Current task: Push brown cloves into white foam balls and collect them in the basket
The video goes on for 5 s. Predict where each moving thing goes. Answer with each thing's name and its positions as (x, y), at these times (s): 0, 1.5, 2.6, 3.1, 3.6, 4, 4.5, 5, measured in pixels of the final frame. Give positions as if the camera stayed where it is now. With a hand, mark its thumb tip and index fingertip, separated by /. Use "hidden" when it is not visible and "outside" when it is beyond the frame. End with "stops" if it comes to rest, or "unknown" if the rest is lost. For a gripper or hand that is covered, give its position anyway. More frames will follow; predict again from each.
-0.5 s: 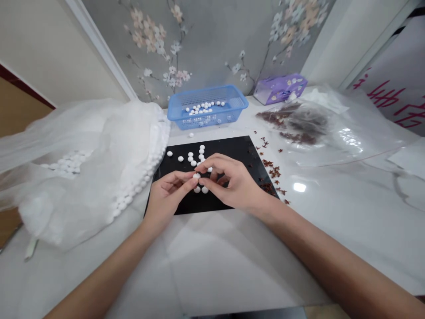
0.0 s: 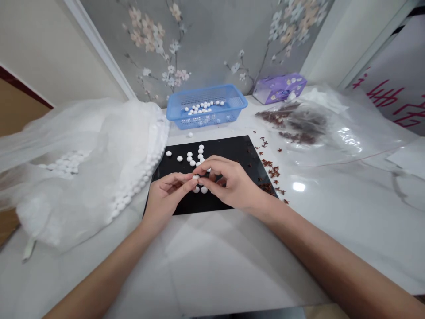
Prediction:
white foam ball: (196, 177) (192, 175) (189, 174) (192, 176) (205, 188) stops
brown clove: hidden hidden hidden hidden (242, 153) (209, 172) (204, 186) (202, 187)
left hand: (196, 182)/(195, 179) (194, 182)/(184, 175) (188, 177)/(189, 171) (193, 184)/(196, 179) (207, 193)/(209, 184) (207, 195)/(205, 183) stops
right hand: (202, 180)/(196, 179) (202, 187)/(198, 197) (228, 158)/(221, 160) (252, 161)/(245, 156) (241, 157)/(239, 158) (210, 178)/(211, 171) (208, 186)/(207, 188) (207, 190)/(206, 191)

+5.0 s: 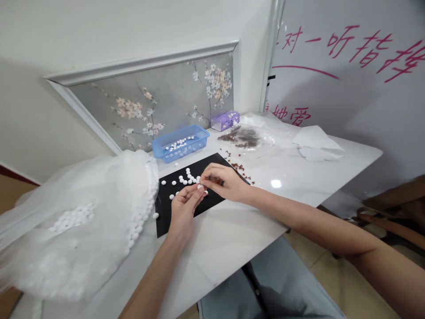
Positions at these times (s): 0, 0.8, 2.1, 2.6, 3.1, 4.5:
left hand: (202, 189)/(201, 186) (200, 189)/(198, 188) (199, 189)/(200, 187) (184, 190)/(185, 189) (186, 184)/(181, 173) (219, 195)/(217, 193)
right hand: (203, 182)/(202, 185) (203, 190)/(199, 189) (203, 190)/(199, 189) (204, 184)/(197, 183) (201, 181)/(199, 181) (234, 171)/(232, 174)

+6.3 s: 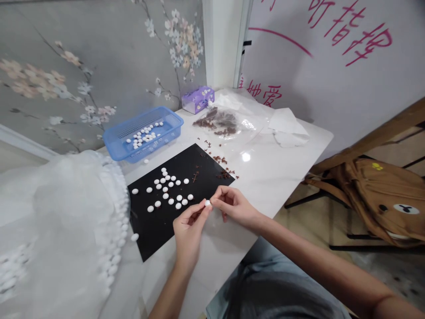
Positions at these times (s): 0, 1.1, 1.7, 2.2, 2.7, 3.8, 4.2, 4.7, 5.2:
white foam ball: (208, 203) (187, 206) hidden hidden hidden hidden hidden hidden hidden
white foam ball: hidden hidden hidden (203, 201) (200, 200) (204, 203) (204, 203) (205, 205) (193, 199)
brown clove: hidden hidden hidden (236, 178) (209, 196) (208, 203) (208, 203) hidden hidden
left hand: (209, 208)/(206, 201) (187, 208)/(188, 204) (203, 207)/(203, 199) (201, 204)/(201, 197) (202, 206)/(199, 198) (204, 209)/(203, 200) (204, 209)/(202, 202) (203, 210)/(202, 202) (193, 207)/(192, 199)
right hand: (210, 201)/(216, 205) (186, 186)/(184, 180) (206, 214)/(203, 210) (241, 177)/(237, 180) (210, 200)/(212, 202) (210, 204)/(211, 205) (209, 205)/(210, 205) (209, 206)/(215, 204) (195, 192)/(204, 191)

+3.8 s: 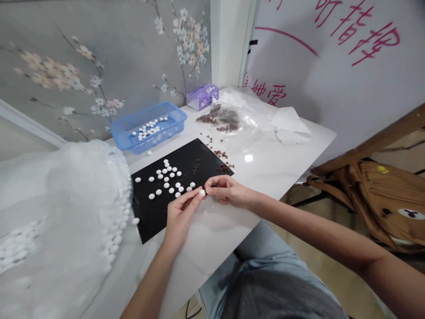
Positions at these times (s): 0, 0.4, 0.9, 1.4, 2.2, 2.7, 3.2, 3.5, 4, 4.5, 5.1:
white foam ball: (202, 192) (202, 193) (202, 194) (192, 188) stops
brown clove: hidden hidden hidden hidden hidden hidden (202, 170) (192, 185) hidden hidden hidden
left hand: (201, 197)/(201, 189) (201, 197)/(200, 190) (201, 198)/(200, 191) (190, 194)/(191, 187) (181, 192)/(181, 182) (195, 193)/(192, 189) (190, 190)/(191, 189) (191, 189)/(193, 190) (191, 190)/(193, 191) (190, 190)/(192, 191) (190, 193)/(188, 195)
right hand: (207, 191)/(208, 193) (206, 191)/(208, 193) (206, 193)/(212, 193) (193, 180)/(203, 181) (193, 195)/(190, 191) (218, 169)/(216, 168) (206, 171)/(203, 173) (196, 183)/(192, 186) (197, 194)/(192, 188) (195, 193)/(190, 191) (181, 173)/(179, 171)

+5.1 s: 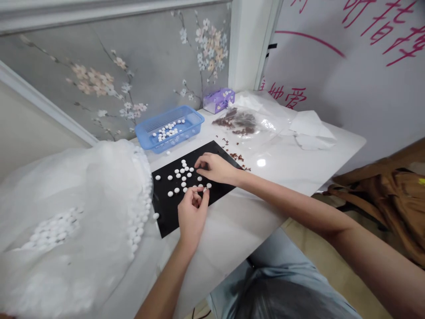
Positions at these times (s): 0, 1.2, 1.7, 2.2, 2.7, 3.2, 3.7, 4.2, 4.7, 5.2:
white foam ball: hidden (209, 188) (212, 189) (208, 188) (207, 189) (206, 188) (201, 186) hidden hidden hidden
brown clove: hidden (248, 168) (221, 170) (208, 184) hidden hidden hidden hidden hidden hidden
left hand: (208, 191)/(206, 193) (207, 188)/(208, 185) (209, 188)/(210, 187) (205, 187)/(207, 189) (205, 187)/(207, 189) (204, 187)/(206, 189) (202, 188)/(203, 189) (202, 192)/(200, 189) (198, 186)/(199, 181) (197, 185)/(198, 184)
right hand: (199, 171)/(197, 170) (253, 166)/(249, 167) (226, 170)/(224, 173) (212, 183)/(209, 185) (211, 191)/(208, 186) (210, 191)/(206, 189) (204, 187)/(200, 181) (189, 174)/(190, 174) (203, 191)/(199, 187) (245, 160)/(242, 161)

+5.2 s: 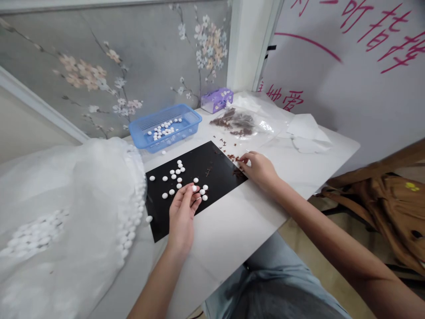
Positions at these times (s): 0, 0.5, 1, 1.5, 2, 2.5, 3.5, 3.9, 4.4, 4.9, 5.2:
brown clove: (238, 160) (214, 168) (200, 186) hidden hidden hidden hidden hidden hidden hidden hidden
brown clove: hidden hidden hidden hidden hidden hidden hidden (239, 160) (207, 172) (193, 183) hidden
right hand: (242, 162)/(240, 163) (218, 168)/(217, 171) (205, 185)/(202, 188) (201, 192)/(199, 187) (200, 192)/(198, 190) (191, 176)/(191, 173) (213, 182)/(206, 178) (246, 159)/(242, 162) (212, 171)/(210, 174) (198, 184)/(195, 187) (195, 190)/(193, 185)

